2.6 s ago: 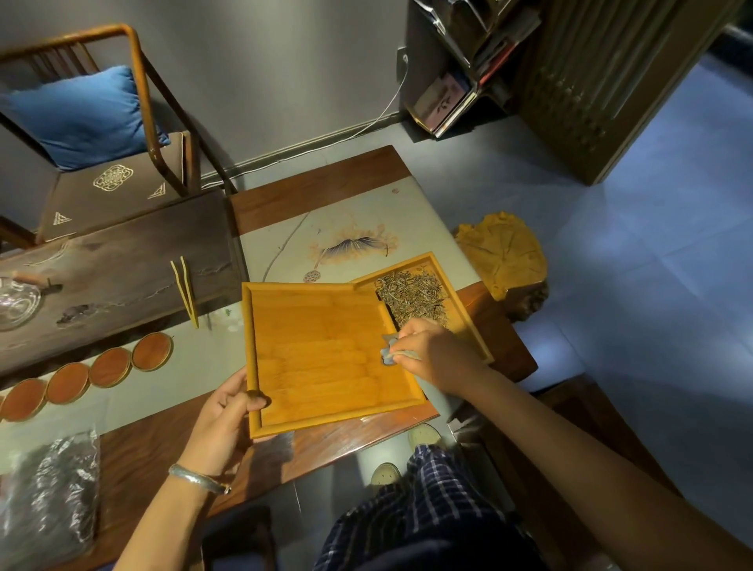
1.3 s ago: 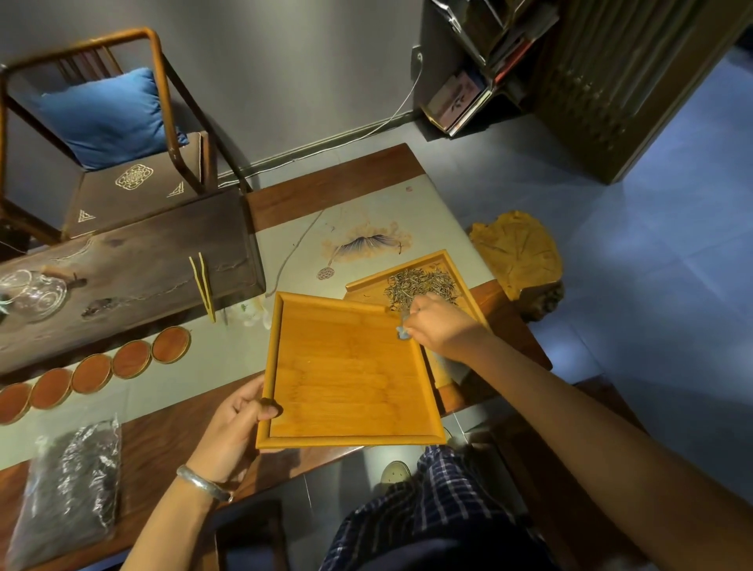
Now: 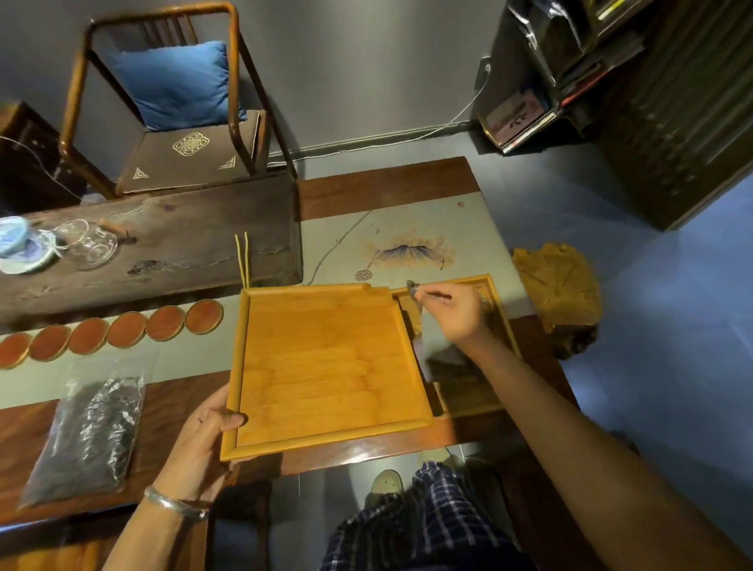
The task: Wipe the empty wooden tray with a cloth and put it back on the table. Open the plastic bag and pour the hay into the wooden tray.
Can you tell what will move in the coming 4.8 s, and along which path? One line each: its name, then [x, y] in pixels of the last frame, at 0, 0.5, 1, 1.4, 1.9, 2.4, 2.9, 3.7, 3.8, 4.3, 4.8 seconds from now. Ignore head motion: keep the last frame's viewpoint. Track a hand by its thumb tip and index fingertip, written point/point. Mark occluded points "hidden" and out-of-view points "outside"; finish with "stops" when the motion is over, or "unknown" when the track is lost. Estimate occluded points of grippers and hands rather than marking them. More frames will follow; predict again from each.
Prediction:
square wooden tray: [322, 367] [248, 338] [252, 332] [258, 318] [224, 354] [241, 380] [248, 386] [253, 391] stops
small grey-blue cloth: [435, 333] [367, 254] [362, 273] [374, 265] [360, 267] stops
clear plastic bag: [89, 432] [89, 432] [89, 432] [89, 432] [89, 432] [89, 432] [89, 432] [89, 432] [89, 432] [113, 415] [97, 422]
bunch of dried hay: [87, 440] [87, 440] [87, 440] [87, 440] [87, 440] [87, 440] [87, 440] [87, 440] [87, 440] [115, 426] [97, 441]
left hand: [239, 417]/[265, 382] [201, 401]/[213, 371] [200, 393]/[207, 370] [201, 379]/[219, 353] [155, 406]/[172, 374] [179, 429]/[176, 382] [187, 442]/[183, 396] [102, 422]/[84, 396] [64, 427]/[38, 412] [95, 411]/[65, 396] [70, 424]/[60, 405]
right hand: [419, 296]/[417, 290] [336, 238]/[331, 237] [346, 274]/[341, 271] [331, 254]/[322, 259] [293, 322]/[297, 313] [303, 355]/[302, 350] [311, 372]/[312, 359] [256, 366]/[265, 350] [195, 370]/[200, 351] [131, 351]/[159, 342] [105, 352]/[109, 357]

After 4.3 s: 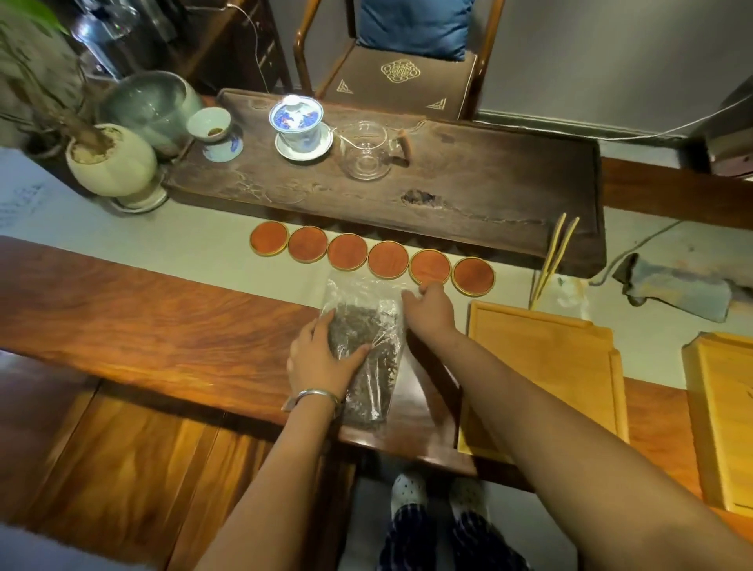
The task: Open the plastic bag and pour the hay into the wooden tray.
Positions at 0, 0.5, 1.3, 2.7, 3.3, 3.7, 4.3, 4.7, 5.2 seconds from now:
clear plastic bag: [362, 347] [366, 354] [428, 339] [440, 341] [445, 347] [441, 352] [470, 343] [454, 337] [507, 348]
bunch of dried hay: [362, 359] [363, 374] [425, 374] [431, 389] [437, 388] [431, 385] [443, 362] [427, 362] [473, 389]
left hand: [370, 343]/[330, 311] [351, 348]/[350, 325] [459, 308]/[457, 335] [436, 308]/[411, 330] [430, 309]/[427, 322] [426, 299]/[396, 296] [452, 402]/[438, 303] [438, 381]/[416, 326] [499, 411]/[468, 341]
right hand: [405, 289]/[422, 288] [403, 285]/[399, 291] [446, 327]/[460, 335] [474, 321]/[470, 351] [471, 308]/[488, 326] [503, 303]/[521, 332] [537, 306]/[523, 328] [550, 373]/[533, 387] [491, 398]/[491, 372]

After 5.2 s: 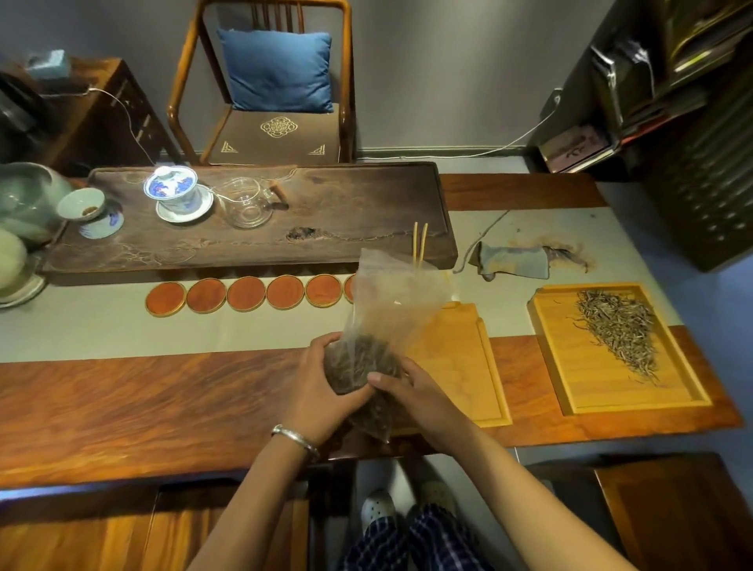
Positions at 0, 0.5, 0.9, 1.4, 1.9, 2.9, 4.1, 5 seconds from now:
clear plastic bag: [379, 336] [421, 365] [446, 395] [442, 395] [456, 393] [465, 376] [453, 389] [476, 362]
bunch of dried hay: [362, 377] [412, 396] [435, 415] [431, 399] [437, 389] [426, 356] [423, 360] [425, 378]
left hand: [377, 385]/[345, 338] [421, 410]/[392, 375] [414, 416]/[404, 393] [412, 405]/[401, 385] [419, 388]/[405, 369] [413, 370]/[395, 340] [440, 395]/[438, 409] [446, 354]/[433, 350]
right hand: [369, 377]/[372, 358] [447, 405]/[454, 393] [487, 420]/[483, 430] [492, 409]/[494, 402] [510, 394]/[513, 378] [530, 364]/[536, 338] [507, 391]/[502, 427] [548, 341]/[539, 338]

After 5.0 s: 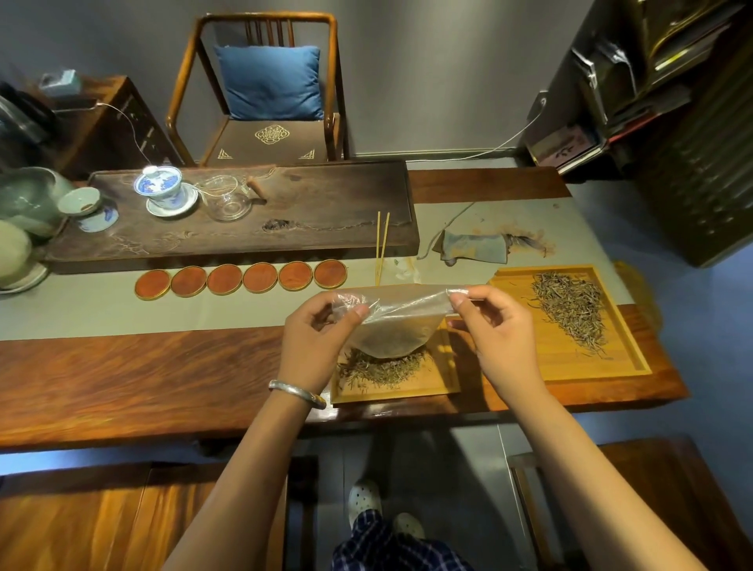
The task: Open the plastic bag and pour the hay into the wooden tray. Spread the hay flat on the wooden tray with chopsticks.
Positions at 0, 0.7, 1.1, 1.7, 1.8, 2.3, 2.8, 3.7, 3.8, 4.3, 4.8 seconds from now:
clear plastic bag: [394, 316] [409, 327] [415, 340] [297, 302] [271, 310] [259, 348] stops
bunch of dried hay: [381, 360] [381, 360] [381, 360] [381, 360] [381, 360] [381, 360] [381, 360] [381, 360] [381, 360] [381, 360] [389, 341]
bamboo chopsticks (tongs): [381, 247] [381, 247] [381, 247] [381, 247] [381, 247] [381, 247] [381, 247] [392, 234] [397, 230] [389, 369] [386, 353]
left hand: [365, 308]/[358, 307] [350, 308]/[372, 323] [369, 308]/[380, 316] [237, 346]/[247, 341] [212, 353]/[220, 345] [213, 387]/[217, 382] [237, 340]/[225, 337] [328, 337]/[329, 332] [327, 345]/[327, 337] [328, 359]/[328, 358] [332, 360]/[333, 349]
right hand: [456, 297]/[451, 296] [472, 322]/[470, 329] [518, 311]/[473, 353] [337, 305]/[336, 307] [311, 313]/[314, 320] [299, 344]/[298, 338] [319, 295]/[331, 304] [384, 234]/[395, 239] [393, 235]/[402, 242] [394, 385]/[396, 370] [388, 366]/[389, 354]

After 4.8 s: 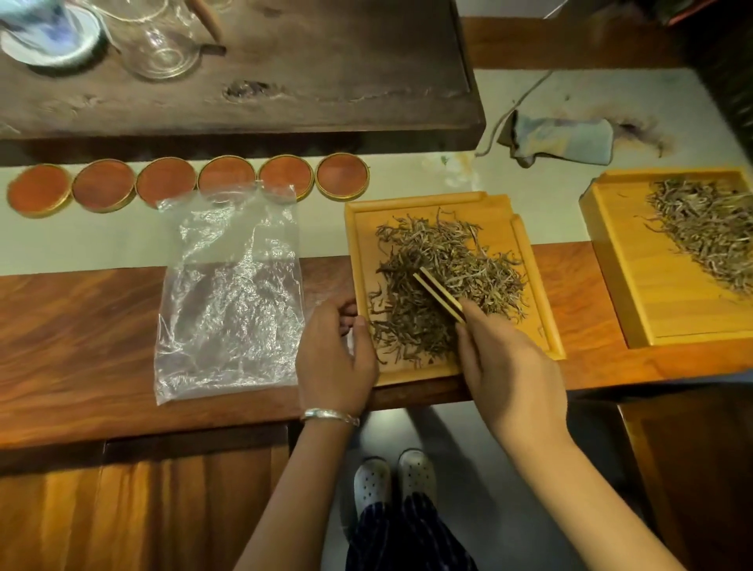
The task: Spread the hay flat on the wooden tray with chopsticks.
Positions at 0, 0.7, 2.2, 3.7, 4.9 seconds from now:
bamboo chopsticks (tongs): [453, 306] [474, 301] [566, 323] [545, 322] [542, 338]
right hand: [461, 328]/[456, 307] [481, 322]/[482, 300] [573, 344]/[577, 326] [553, 345]/[553, 329] [545, 361]/[544, 338]

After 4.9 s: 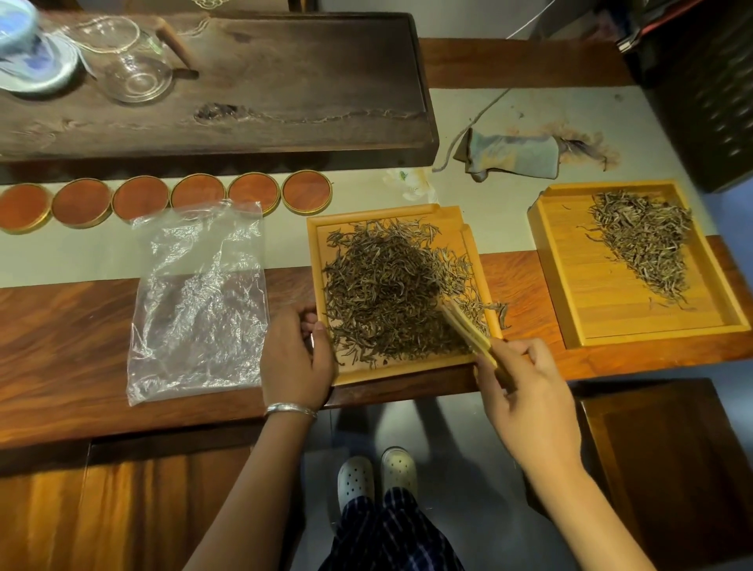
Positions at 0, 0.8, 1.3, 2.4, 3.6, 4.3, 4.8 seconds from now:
bunch of dried hay: [399, 291] [395, 292] [389, 291] [385, 284] [380, 287] [387, 281] [391, 283]
bamboo chopsticks (tongs): [478, 340] [412, 350] [400, 303] [376, 261] [378, 243] [377, 291] [389, 326]
right hand: [480, 361]/[481, 340] [416, 370]/[419, 351] [405, 318]/[410, 305] [376, 266]/[386, 270] [377, 241]/[388, 246] [381, 302]/[385, 292] [395, 347]/[398, 328]

